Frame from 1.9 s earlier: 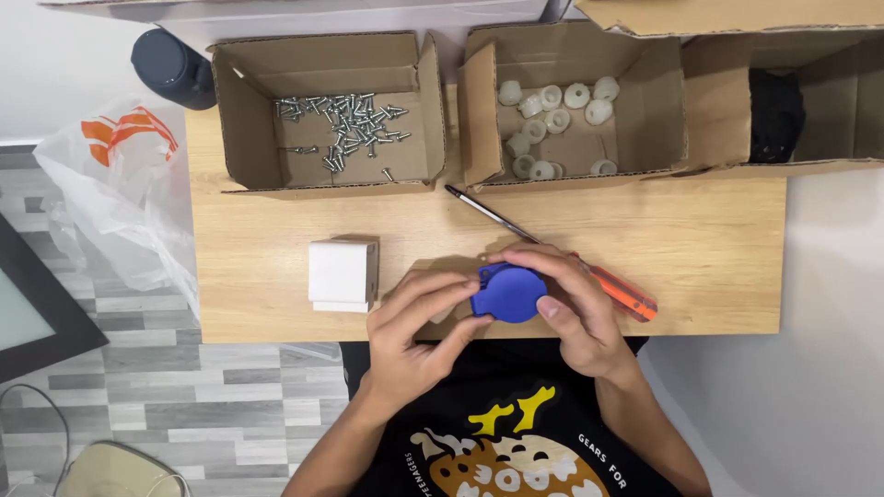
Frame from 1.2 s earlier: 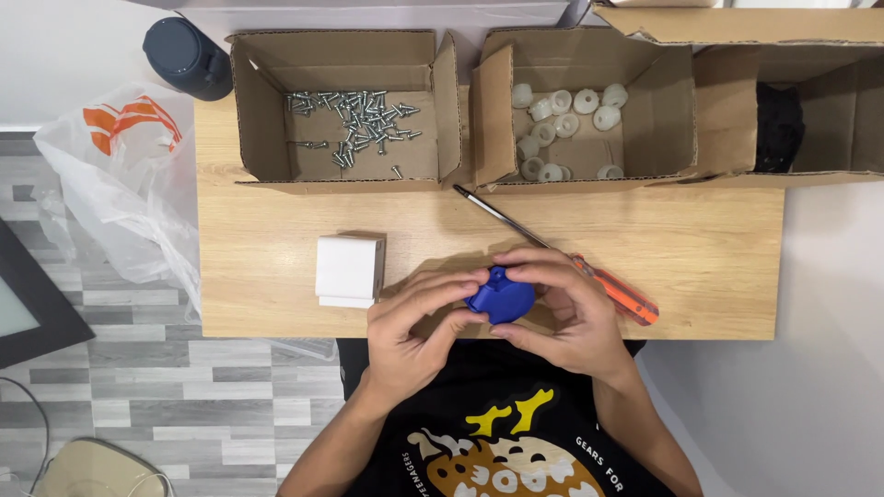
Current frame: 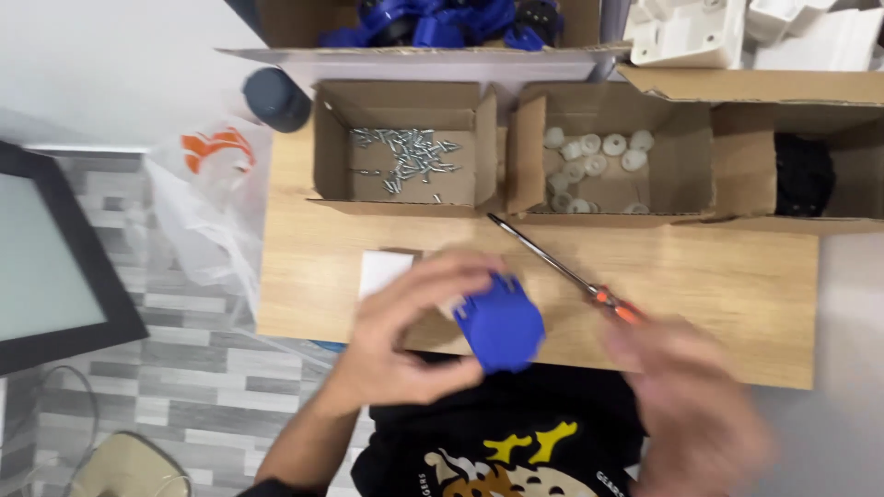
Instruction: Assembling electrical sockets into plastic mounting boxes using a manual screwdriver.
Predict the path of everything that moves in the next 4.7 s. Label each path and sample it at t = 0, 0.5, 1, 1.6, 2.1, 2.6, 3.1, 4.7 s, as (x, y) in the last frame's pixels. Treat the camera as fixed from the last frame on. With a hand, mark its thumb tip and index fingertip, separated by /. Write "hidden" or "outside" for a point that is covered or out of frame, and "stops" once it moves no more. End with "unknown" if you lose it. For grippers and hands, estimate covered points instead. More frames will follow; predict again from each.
empty white mounting box: (385, 273) (385, 273) (385, 273) (409, 304) (435, 341) (430, 349) (446, 357) (433, 377)
left hand: (492, 360)/(485, 275) (399, 38)/outside (412, 325)/(398, 241) (393, 356)/(390, 266) (391, 372)/(401, 277) (410, 384)/(389, 290) (436, 420)/(362, 329) (432, 447)/(313, 364)

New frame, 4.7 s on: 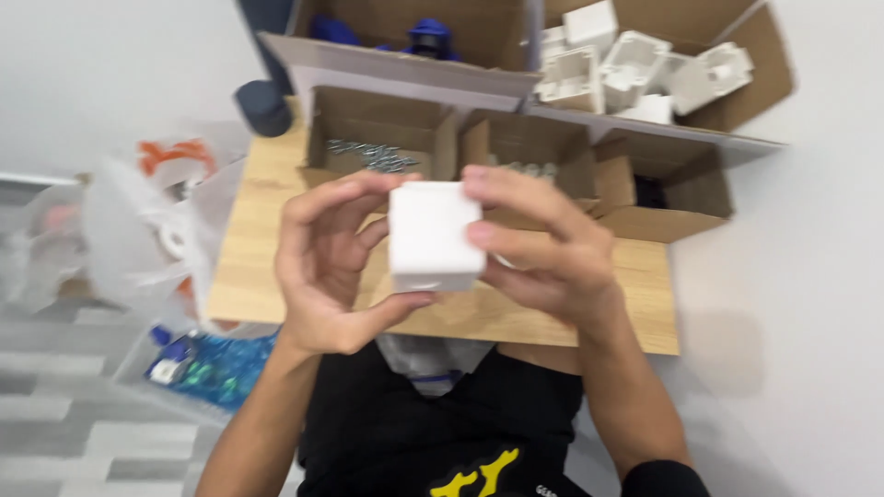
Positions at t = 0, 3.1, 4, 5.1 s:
empty white mounting box: (435, 235) hidden outside hidden
assembled white box with blue socket: hidden (247, 396) (441, 310) (456, 260)
left hand: (429, 302)/(358, 192) (229, 406)/(239, 393) (462, 330)/(454, 265) (463, 288)/(464, 245)
right hand: (466, 261)/(473, 230) (261, 331)/(247, 310) (444, 342)/(450, 280) (471, 262)/(465, 253)

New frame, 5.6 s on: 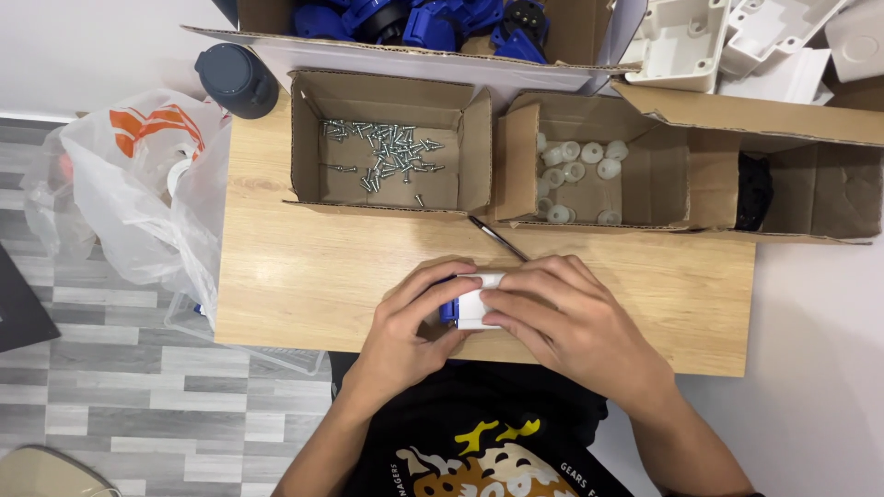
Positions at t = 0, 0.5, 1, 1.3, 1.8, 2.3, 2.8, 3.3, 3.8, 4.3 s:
white plastic gland nut: hidden hidden hidden hidden hidden (607, 255) (630, 255) (630, 262) (631, 284) (629, 266)
right hand: (493, 313)/(483, 304) (481, 319)/(480, 297) (479, 322)/(483, 297) (504, 321)/(478, 311) (492, 324)/(481, 296) (623, 265)/(617, 238) (634, 278)/(662, 253) (617, 285)/(661, 261) (622, 318)/(644, 265) (611, 275)/(653, 260)

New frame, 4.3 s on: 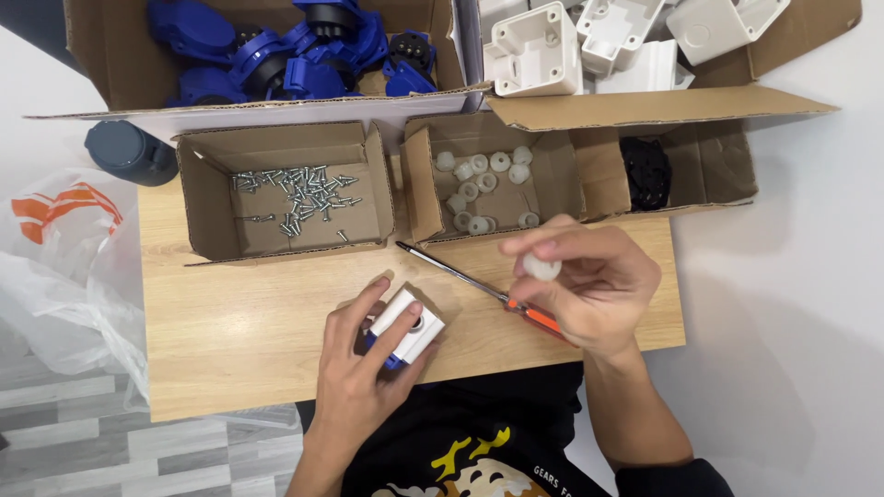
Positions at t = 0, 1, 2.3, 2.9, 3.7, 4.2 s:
assembled white box with blue socket: (405, 329) (355, 321) stops
white plastic gland nut: (541, 265) (521, 189) stops
orange-handled screwdriver: (497, 294) (497, 294) (514, 358) (514, 359) (513, 342) (516, 344)
left hand: (435, 342)/(414, 305) (415, 351)/(352, 299) (381, 338)/(376, 296) stops
right hand: (513, 280)/(544, 260) (525, 323)/(543, 295) (540, 376)/(542, 353) (556, 362)/(530, 347) (586, 331)/(558, 314) (561, 369)/(563, 334)

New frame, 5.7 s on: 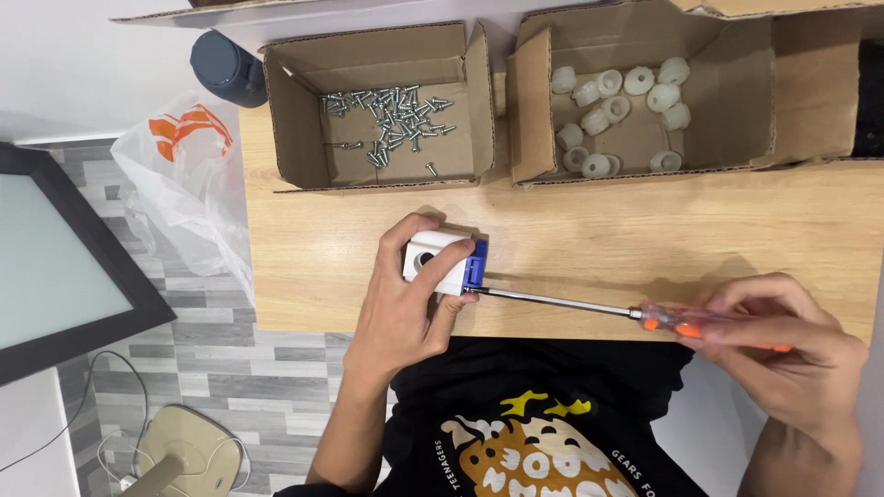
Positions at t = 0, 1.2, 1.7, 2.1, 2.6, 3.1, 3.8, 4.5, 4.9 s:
assembled white box with blue socket: (445, 264) (445, 264) (445, 264) (445, 265) (445, 267) (450, 270) (460, 282) (455, 267) (453, 266)
orange-handled screwdriver: (633, 313) (635, 313) (631, 316) (635, 319) (634, 315) (653, 324) (681, 281) (647, 284) (639, 284)
small silver screw: (472, 289) (474, 288) (473, 289) (472, 289) (473, 290) (470, 310) hidden hidden hidden
left hand: (470, 285)/(471, 243) (472, 285)/(470, 241) (476, 288)/(469, 241) (477, 289)/(469, 240) (474, 290)/(467, 243) (477, 335)/(456, 282) (387, 196)/(382, 165) (492, 288)/(475, 236) (490, 287)/(476, 234)
right hand: (694, 345)/(705, 327) (689, 346)/(710, 306) (698, 329)/(691, 301) (684, 360)/(704, 322) (693, 356)/(709, 338) (710, 362)/(745, 356) (766, 320)/(784, 303) (740, 307)/(750, 294) (730, 304)/(740, 293)

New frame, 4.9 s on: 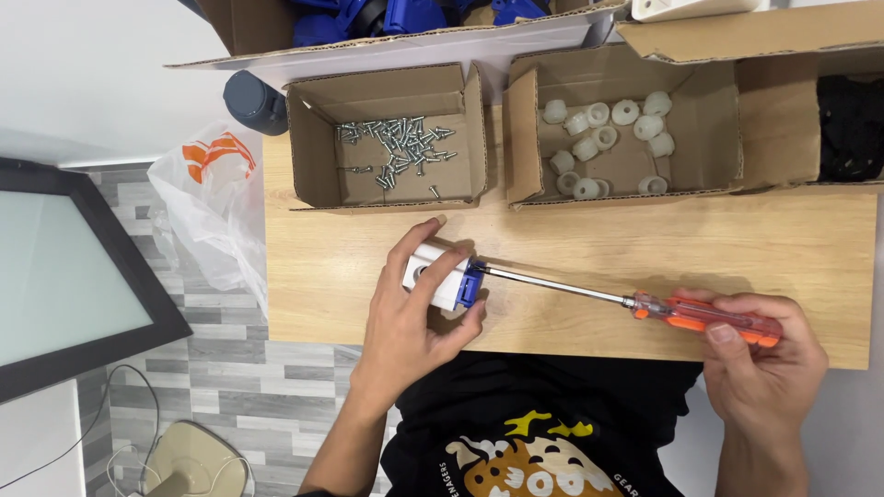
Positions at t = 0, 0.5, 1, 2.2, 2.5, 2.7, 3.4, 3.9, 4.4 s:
right hand: (715, 321)/(725, 310) (697, 337)/(693, 328) (698, 316)/(675, 298) (665, 348)/(672, 325) (679, 347)/(679, 312) (679, 349)/(682, 345) (686, 349)/(691, 345) (683, 336)/(689, 310) (709, 319)/(688, 315)

